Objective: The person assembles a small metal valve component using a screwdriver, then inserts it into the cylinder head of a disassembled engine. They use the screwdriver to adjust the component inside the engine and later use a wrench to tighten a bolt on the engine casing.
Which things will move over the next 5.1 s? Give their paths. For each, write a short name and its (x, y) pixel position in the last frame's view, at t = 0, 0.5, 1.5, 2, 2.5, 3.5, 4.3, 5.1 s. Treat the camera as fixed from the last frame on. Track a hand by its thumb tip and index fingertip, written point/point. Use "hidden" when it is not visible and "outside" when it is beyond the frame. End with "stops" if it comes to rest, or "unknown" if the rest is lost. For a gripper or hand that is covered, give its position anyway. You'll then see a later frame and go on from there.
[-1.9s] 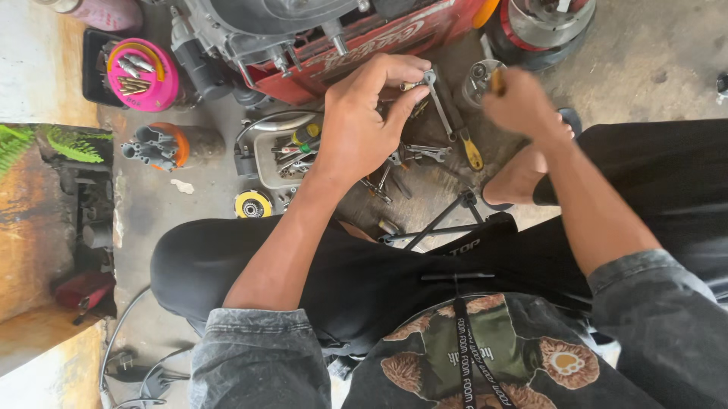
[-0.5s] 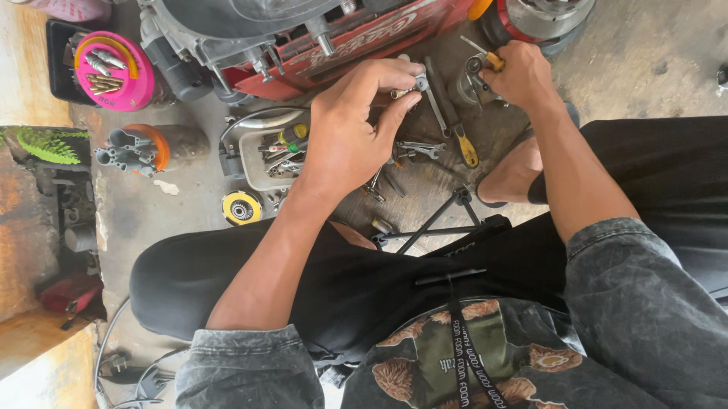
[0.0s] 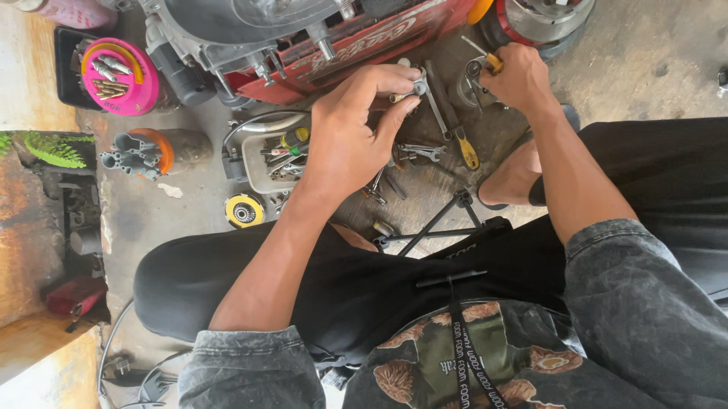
yellow-handled flathead screwdriver: (491, 59) (528, 45) (583, 156) (560, 150) (575, 164) (575, 282) (581, 218) (573, 203)
small metal valve component with spring: (414, 89) (427, 92) (422, 182) (422, 174) (430, 191) (424, 224) (424, 204) (436, 192)
left hand: (414, 98)/(408, 89) (433, 103)/(415, 76) (414, 197)/(400, 189) (438, 199)/(399, 197) (455, 222)/(430, 194) (422, 260)/(395, 231) (446, 223)/(411, 235) (456, 216)/(429, 211)
right hand: (486, 71)/(503, 75) (492, 64)/(492, 67) (454, 190)/(444, 155) (445, 172)/(447, 159) (456, 192)/(455, 176) (444, 241)/(444, 217) (450, 222)/(447, 197) (465, 199)/(462, 190)

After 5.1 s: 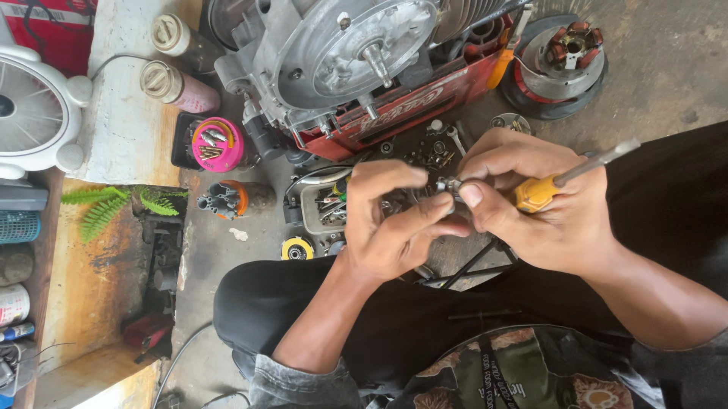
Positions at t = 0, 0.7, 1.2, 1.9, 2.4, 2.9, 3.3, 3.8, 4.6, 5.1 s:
yellow-handled flathead screwdriver: (544, 190) (550, 195) (557, 208) (561, 229) (568, 232) (530, 226) (522, 211) (509, 232) (541, 205) (534, 188)
small metal valve component with spring: (448, 191) (445, 196) (450, 203) (454, 217) (452, 220) (440, 193) (428, 173) (432, 179) (432, 191) (442, 190)
left hand: (469, 216)/(442, 200) (470, 230)/(450, 208) (466, 230)/(450, 219) (468, 236)/(453, 227) (473, 245)/(447, 230) (460, 224)/(438, 206) (445, 200)/(420, 179) (448, 202)/(428, 189) (449, 212)/(421, 202) (462, 215)/(431, 200)
right hand: (466, 191)/(467, 189) (462, 199)/(461, 199) (470, 203)/(468, 203) (468, 221)/(472, 213) (472, 217)/(475, 205) (457, 207)/(467, 186) (461, 182)/(443, 171) (462, 194)/(445, 179) (467, 190)/(460, 179) (460, 181)/(458, 173)

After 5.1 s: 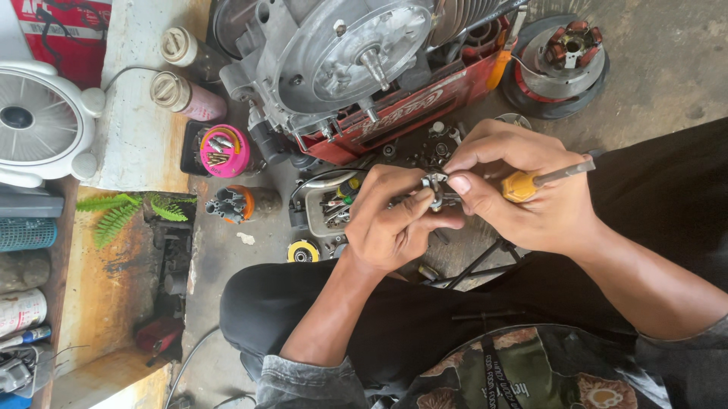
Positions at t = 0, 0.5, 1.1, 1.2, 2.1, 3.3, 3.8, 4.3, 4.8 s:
yellow-handled flathead screwdriver: (524, 185) (519, 183) (540, 132) (548, 134) (521, 159) (522, 179) (519, 195) (528, 163) (513, 146)
small metal valve component with spring: (436, 189) (436, 188) (436, 183) (437, 181) (435, 185) (443, 172) (439, 186) (445, 176) (436, 184)
left hand: (457, 213)/(425, 198) (453, 207)/(428, 197) (462, 205)/(432, 190) (461, 205)/(430, 190) (462, 217)/(424, 184) (384, 170)/(423, 168) (390, 157)/(415, 192) (434, 189)/(430, 174) (395, 189)/(426, 199)
right hand: (453, 180)/(451, 172) (453, 178)/(441, 168) (473, 143)/(454, 141) (477, 145)/(457, 128) (459, 176)/(441, 156) (452, 183)/(446, 158) (449, 192)/(441, 172) (457, 186)/(447, 163) (456, 191)/(432, 169)

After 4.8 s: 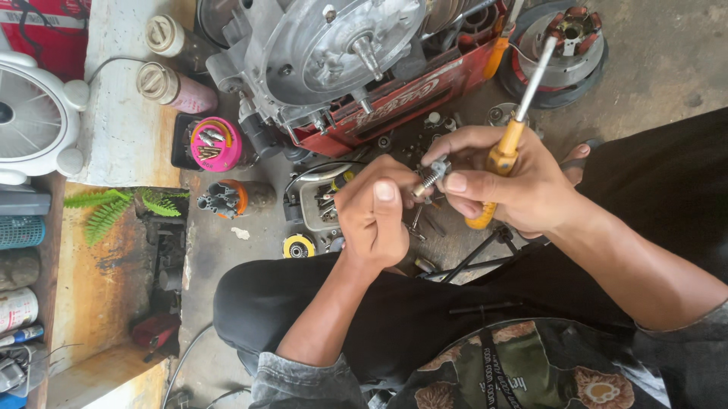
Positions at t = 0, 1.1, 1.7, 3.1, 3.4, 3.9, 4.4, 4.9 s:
yellow-handled flathead screwdriver: (511, 139) (499, 143) (522, 160) (523, 213) (523, 218) (533, 225) (530, 231) (527, 220)
small metal valve component with spring: (431, 178) (443, 179) (441, 176) (429, 204) (430, 203) (436, 191) stops
left hand: (387, 184)/(420, 194) (432, 185)/(425, 168) (450, 202)/(443, 163) (431, 205)/(411, 205) (426, 205)/(421, 201) (447, 210)/(427, 181) (443, 209)/(421, 184) (441, 206)/(423, 187)
right hand: (451, 186)/(426, 163) (460, 179)/(413, 167) (457, 177)/(428, 137) (447, 205)/(446, 187) (447, 208)/(445, 190) (442, 211)/(451, 190) stops

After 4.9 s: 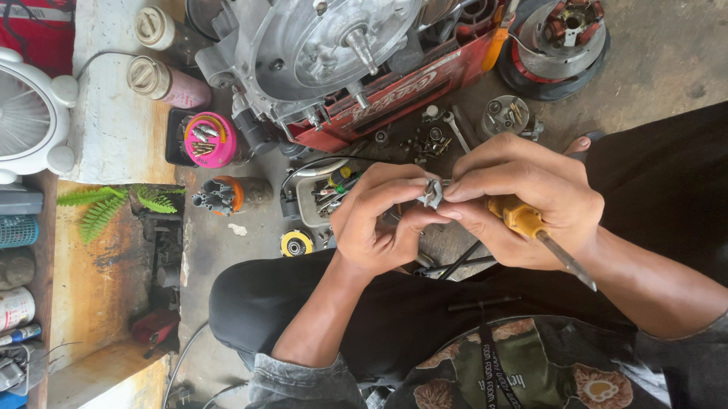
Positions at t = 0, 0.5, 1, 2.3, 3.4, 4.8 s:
yellow-handled flathead screwdriver: (528, 224) (526, 216) (514, 183) (561, 99) (561, 186) (575, 180)
small metal valve component with spring: (432, 194) (433, 190) (424, 167) (415, 153) (421, 161) (426, 163)
left hand: (438, 208)/(420, 188) (438, 201)/(420, 182) (438, 184)/(413, 158) (423, 176)/(401, 162) (432, 181)/(415, 158) (434, 181)/(423, 153)
right hand: (437, 209)/(449, 190) (440, 208)/(451, 186) (450, 180)/(442, 165) (520, 150)/(499, 88) (460, 173)/(479, 157) (472, 171)/(488, 155)

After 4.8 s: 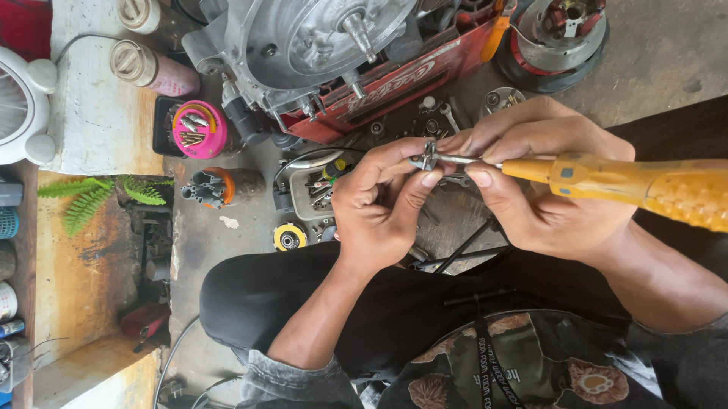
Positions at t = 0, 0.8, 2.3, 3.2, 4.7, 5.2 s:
yellow-handled flathead screwdriver: (586, 177) (578, 159) (575, 168) (576, 229) (587, 218) (576, 206)
small metal valve component with spring: (428, 157) (428, 155) (428, 155) (430, 164) (433, 172) (439, 171)
left hand: (436, 176)/(425, 147) (437, 176)/(424, 151) (440, 172)/(426, 153) (437, 176)/(422, 157) (417, 166)/(430, 156) (413, 165)/(437, 153)
right hand: (477, 166)/(495, 150) (471, 157)/(486, 142) (469, 163)/(480, 153) (462, 179)/(487, 180) (483, 180)/(494, 178) (472, 176)/(476, 178)

